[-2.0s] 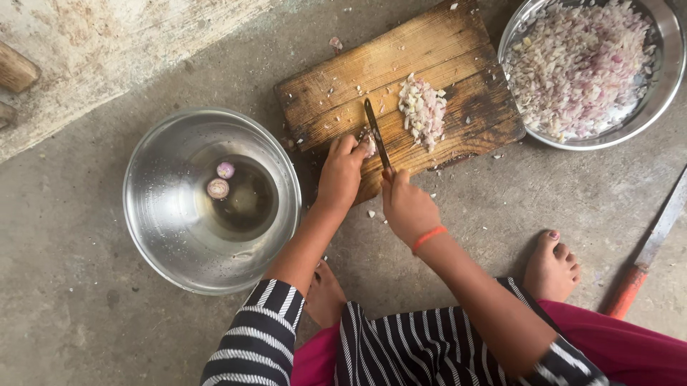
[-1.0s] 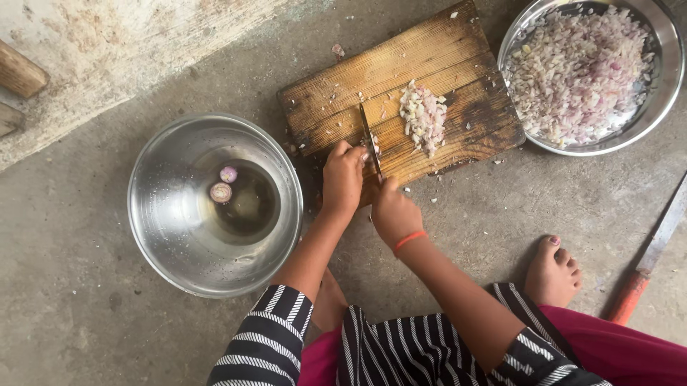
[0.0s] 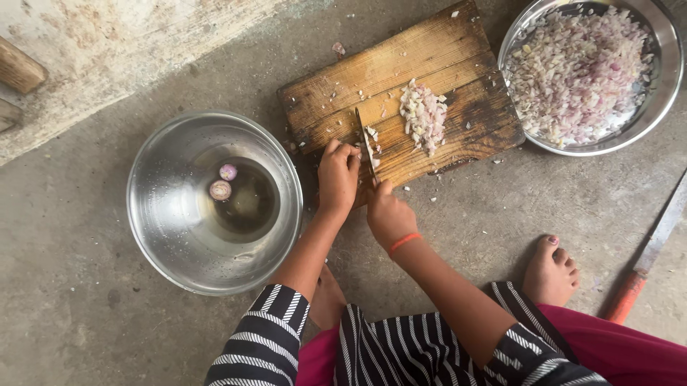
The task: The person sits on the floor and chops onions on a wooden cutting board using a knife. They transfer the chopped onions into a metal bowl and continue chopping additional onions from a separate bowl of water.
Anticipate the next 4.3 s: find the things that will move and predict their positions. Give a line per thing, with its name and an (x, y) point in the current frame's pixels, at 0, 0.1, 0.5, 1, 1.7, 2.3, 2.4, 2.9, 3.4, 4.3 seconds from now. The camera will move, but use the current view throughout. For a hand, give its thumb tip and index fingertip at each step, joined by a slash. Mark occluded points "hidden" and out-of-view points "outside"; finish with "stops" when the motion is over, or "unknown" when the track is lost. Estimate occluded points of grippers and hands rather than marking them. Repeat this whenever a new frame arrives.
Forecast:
small knife with brown handle: (368, 153) (367, 143) (365, 141) (369, 144) (365, 162) (363, 149) (366, 158) (382, 153) (381, 156) (372, 133)
sliced onion piece: (359, 151) (362, 152) (362, 149) (362, 148) (363, 149) (360, 150) (360, 149) (367, 139) (365, 141) (367, 145)
left hand: (357, 155)/(356, 152) (356, 154)/(357, 153) (356, 154)/(356, 153) (355, 153)/(355, 152) (355, 154)/(355, 152) (353, 160)/(350, 156) (352, 160)/(350, 157) (372, 158)/(370, 152) (365, 154)/(363, 145) (328, 276)/(317, 266)
right hand: (373, 190)/(388, 194) (372, 188)/(386, 192) (373, 190)/(383, 190) (374, 176)/(389, 181) (374, 193)/(387, 195) (369, 195)/(383, 197) (373, 191)/(389, 193) (387, 193)/(403, 196) (390, 187)/(406, 189) (389, 165)/(406, 169)

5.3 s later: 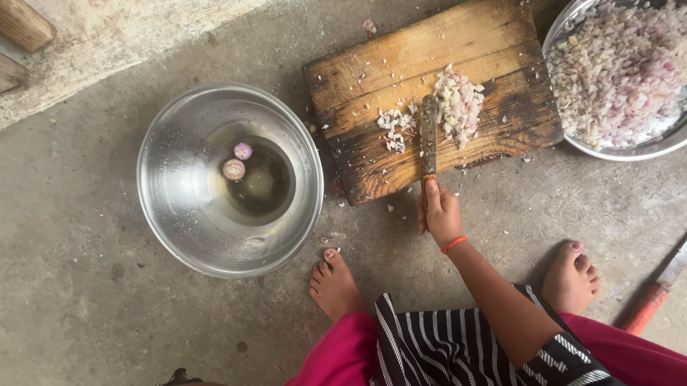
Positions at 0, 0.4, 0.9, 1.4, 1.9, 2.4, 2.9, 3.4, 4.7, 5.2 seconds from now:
small knife with brown handle: (429, 148) (444, 194) (399, 160) (422, 178) (339, 148) stops
small purple peeled onion: (243, 151) (243, 151) (243, 151) (243, 151) (243, 151) (243, 151) (243, 151) (243, 151) (208, 155) (158, 124)
sliced onion piece: (395, 128) (395, 128) (395, 128) (395, 128) (400, 109) hidden hidden hidden hidden hidden
small heap of chopped onion: (458, 104) (458, 104) (458, 104) (458, 104) (458, 104) (487, 74) (681, 50) hidden hidden hidden
left hand: (335, 263)/(324, 252) (338, 262)/(324, 250) (318, 190)/(373, 203) (287, 188)/(311, 188) (290, 186)/(307, 186) (299, 179)/(315, 181) (296, 179)/(308, 181) (296, 154)/(308, 158) (222, 162)/(203, 150) (165, 126)/(159, 124)
right hand: (430, 179)/(420, 203) (448, 223)/(439, 233) (421, 191)/(431, 163) (442, 216)/(450, 185) (365, 145)/(368, 122) (452, 91)/(454, 78) (664, 40)/(679, 32) (428, 152)/(428, 145) (543, 220)/(552, 231) (307, 77)/(299, 61)

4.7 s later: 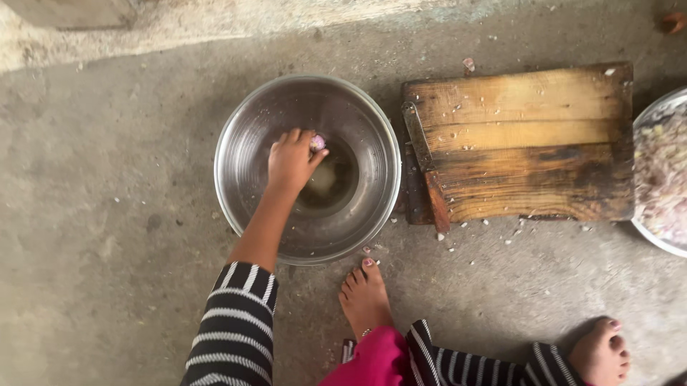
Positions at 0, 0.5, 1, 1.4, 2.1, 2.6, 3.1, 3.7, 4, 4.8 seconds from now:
small knife with brown handle: (426, 167) (426, 167) (426, 167) (433, 172) (482, 192) (543, 176) (547, 174) (544, 200) (550, 182) (529, 170)
small purple peeled onion: (317, 143) (303, 102) (282, 157) (295, 130) (284, 153) (469, 143) (467, 140) (515, 171) (531, 172) (542, 166)
larger peeled onion with pale cut top: (317, 165) (317, 165) (302, 154) (288, 144) (306, 159) hidden hidden (485, 144) stops
left hand: (325, 154)/(313, 136) (308, 106)/(299, 101) (328, 159)/(314, 140) (314, 141)/(298, 134) (321, 163)/(307, 153) (468, 150)/(473, 126) (469, 152)/(481, 123) (522, 189)/(526, 139) (533, 185)/(536, 157) (560, 127)/(552, 97)
right hand: (618, 324)/(617, 337) (457, 109)/(456, 92) (452, 202)/(473, 186) (442, 211)/(458, 190) (482, 209)/(490, 196) (538, 213)/(542, 210) (573, 200)/(552, 203) (562, 210)/(552, 216) (552, 211)/(568, 215) (549, 196)/(562, 204)

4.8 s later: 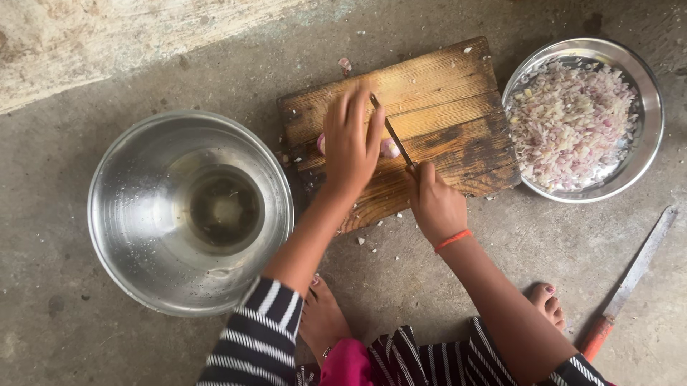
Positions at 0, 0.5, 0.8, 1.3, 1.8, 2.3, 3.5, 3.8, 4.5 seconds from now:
small knife with brown handle: (400, 148) (400, 154) (399, 166) (422, 125) (386, 139) (401, 128) (426, 122) (444, 111) (423, 165)
small purple peeled onion: (390, 148) (390, 148) (390, 148) (378, 175) (380, 178) (391, 169) (411, 171) (429, 154) (405, 171)
purple onion half: hidden hidden hidden hidden hidden hidden (394, 169) (387, 140) (372, 133)
left hand: (385, 112)/(372, 85) (417, 90)/(406, 51) (406, 103)/(394, 67) (393, 175)/(377, 139) (380, 197)/(378, 167) (392, 178)/(392, 159) (393, 160)/(397, 165) (396, 148)/(388, 138) (402, 179)/(405, 159)
right hand: (409, 174)/(423, 177) (404, 178)/(421, 184) (398, 177)/(416, 183) (401, 170)/(414, 172) (378, 186)/(389, 175) (398, 171)/(395, 167) (411, 178)/(411, 165) (416, 159)/(429, 158) (423, 201)/(434, 202)

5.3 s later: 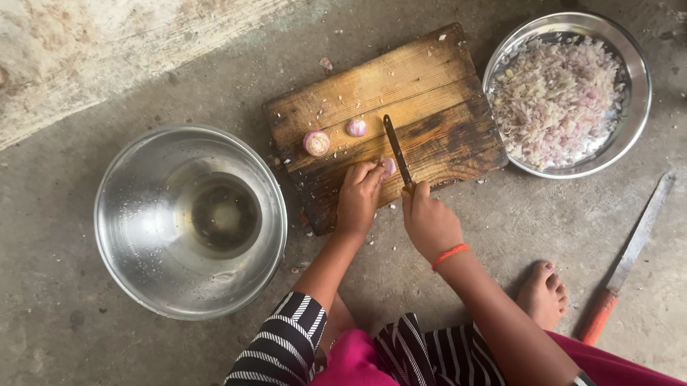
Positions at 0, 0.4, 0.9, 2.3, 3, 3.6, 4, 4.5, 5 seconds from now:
small knife with brown handle: (399, 159) (395, 155) (395, 157) (393, 161) (418, 157) (388, 159) (417, 149) (425, 113) (417, 161)
small purple peeled onion: (388, 166) (386, 166) (388, 167) (388, 169) (385, 168) (384, 173) (399, 172) (401, 163) (403, 158)
left hand: (380, 183)/(382, 167) (379, 182)/(381, 169) (380, 179)/(381, 169) (380, 178)/(380, 170) (379, 176)/(381, 166) (379, 175)/(377, 167) (387, 182)/(407, 154) (384, 170)/(394, 159) (398, 168)/(401, 150)
right hand: (406, 200)/(421, 204) (399, 193)/(414, 198) (398, 192)/(413, 197) (394, 196)/(410, 200) (404, 197)/(425, 199) (387, 197)/(392, 199) (410, 194)/(430, 187) (412, 165)/(425, 160) (419, 199)/(433, 205)

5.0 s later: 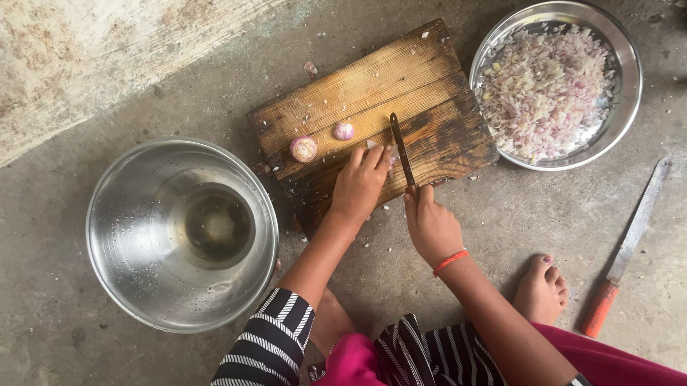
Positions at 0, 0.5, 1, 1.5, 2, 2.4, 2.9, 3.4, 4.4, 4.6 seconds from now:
small knife with brown handle: (404, 159) (405, 153) (396, 163) (392, 164) (387, 154) (394, 156) (388, 154) (381, 159) (381, 149) (390, 149)
small purple peeled onion: (390, 157) (391, 155) (387, 156) (384, 154) (381, 154) (375, 155) (374, 151) (368, 153) (372, 151) (378, 148)
left hand: (385, 167)/(387, 149) (383, 169)/(386, 155) (374, 166)/(381, 156) (372, 167)/(380, 154) (379, 160)/(379, 155) (364, 158)/(373, 145) (371, 155)/(369, 151) (369, 158)/(367, 158) (369, 156)/(367, 148) (372, 143)/(376, 135)
right hand: (407, 197)/(422, 202) (408, 193)/(423, 198) (398, 195)/(414, 200) (395, 196)/(409, 201) (394, 193)/(412, 184) (399, 193)/(413, 195) (388, 190)/(403, 194) (386, 189)/(402, 192) (383, 183)/(399, 187) (394, 184)/(411, 190)

